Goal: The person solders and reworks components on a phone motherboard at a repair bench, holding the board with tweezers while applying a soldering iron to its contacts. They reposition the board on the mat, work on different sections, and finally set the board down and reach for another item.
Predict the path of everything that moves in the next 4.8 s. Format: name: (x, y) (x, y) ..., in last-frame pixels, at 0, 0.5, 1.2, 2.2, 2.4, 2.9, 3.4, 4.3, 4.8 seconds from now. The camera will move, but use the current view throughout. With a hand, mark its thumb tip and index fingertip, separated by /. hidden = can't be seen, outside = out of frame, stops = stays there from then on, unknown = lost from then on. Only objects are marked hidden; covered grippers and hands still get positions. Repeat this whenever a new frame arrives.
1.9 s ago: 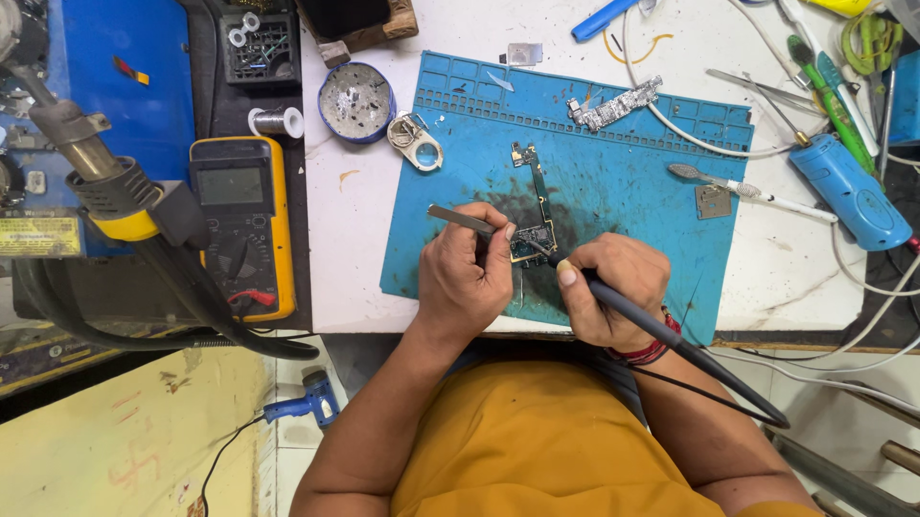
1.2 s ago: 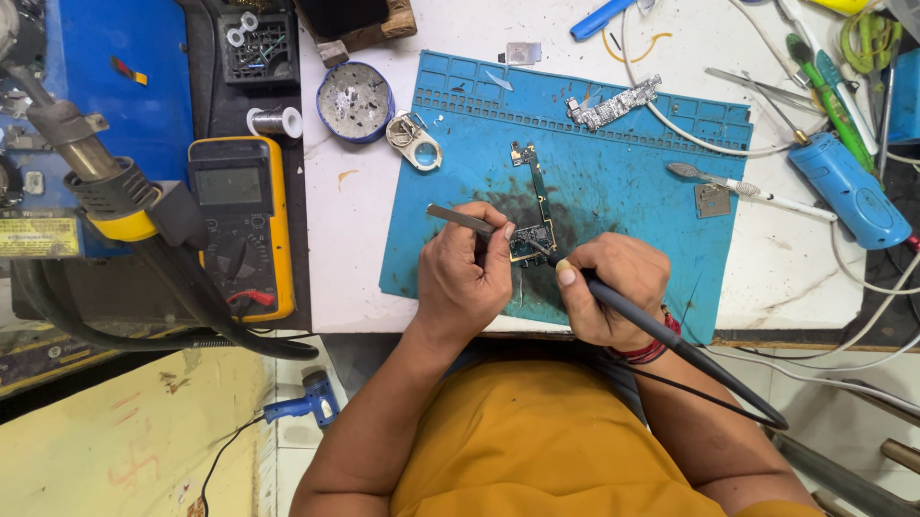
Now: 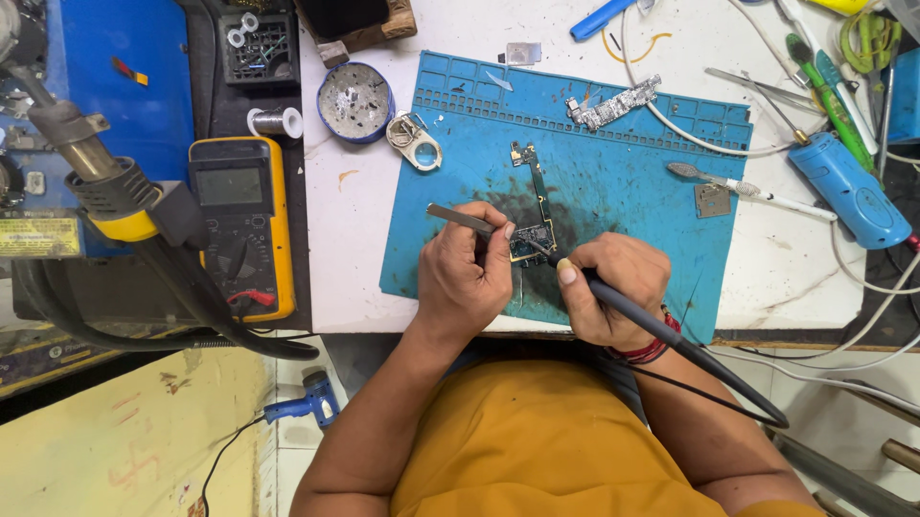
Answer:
soldering iron: (609, 294) (614, 295) (617, 292) (620, 245) (620, 252) (641, 274) (629, 281) stops
right hand: (565, 258)/(578, 270) (566, 258)/(579, 270) (573, 252)/(582, 260) (579, 233)/(615, 177) (583, 227)/(599, 185) (593, 240)/(590, 246) (580, 247)/(586, 254) stops

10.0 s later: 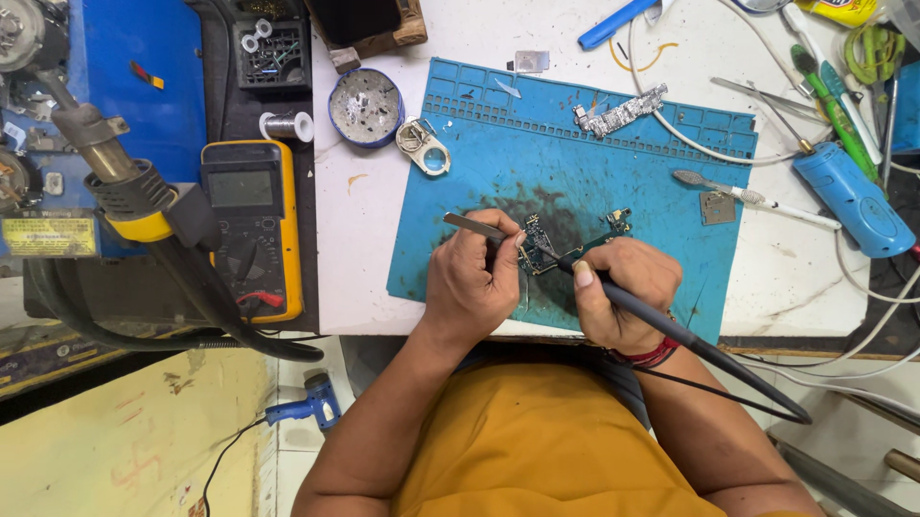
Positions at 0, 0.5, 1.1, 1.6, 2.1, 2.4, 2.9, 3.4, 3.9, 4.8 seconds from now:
phone motherboard: (542, 253) (543, 253) (543, 255) (540, 253) (544, 241) (547, 228) (539, 242) stops
metal tweezers: (482, 228) (484, 232) (483, 231) (479, 231) (486, 216) (498, 206) (477, 235) stops
soldering iron: (627, 300) (640, 308) (622, 312) (618, 309) (592, 279) (577, 286) (674, 233) (660, 254) (692, 248) (747, 297)
left hand: (518, 233)/(508, 229) (519, 238)/(510, 233) (519, 238)/(509, 231) (516, 236)/(506, 231) (518, 223)/(510, 216) (529, 211)/(521, 206) (518, 234)/(511, 229) (517, 241)/(508, 239) stops
right hand: (584, 264)/(590, 270) (586, 267)/(594, 267) (578, 270)/(584, 277) (577, 266)/(584, 275) (570, 254)/(572, 228) (554, 273)/(560, 243) (628, 208)/(635, 195) (621, 218)/(625, 215) (652, 210)/(651, 212) (716, 264)/(704, 273)

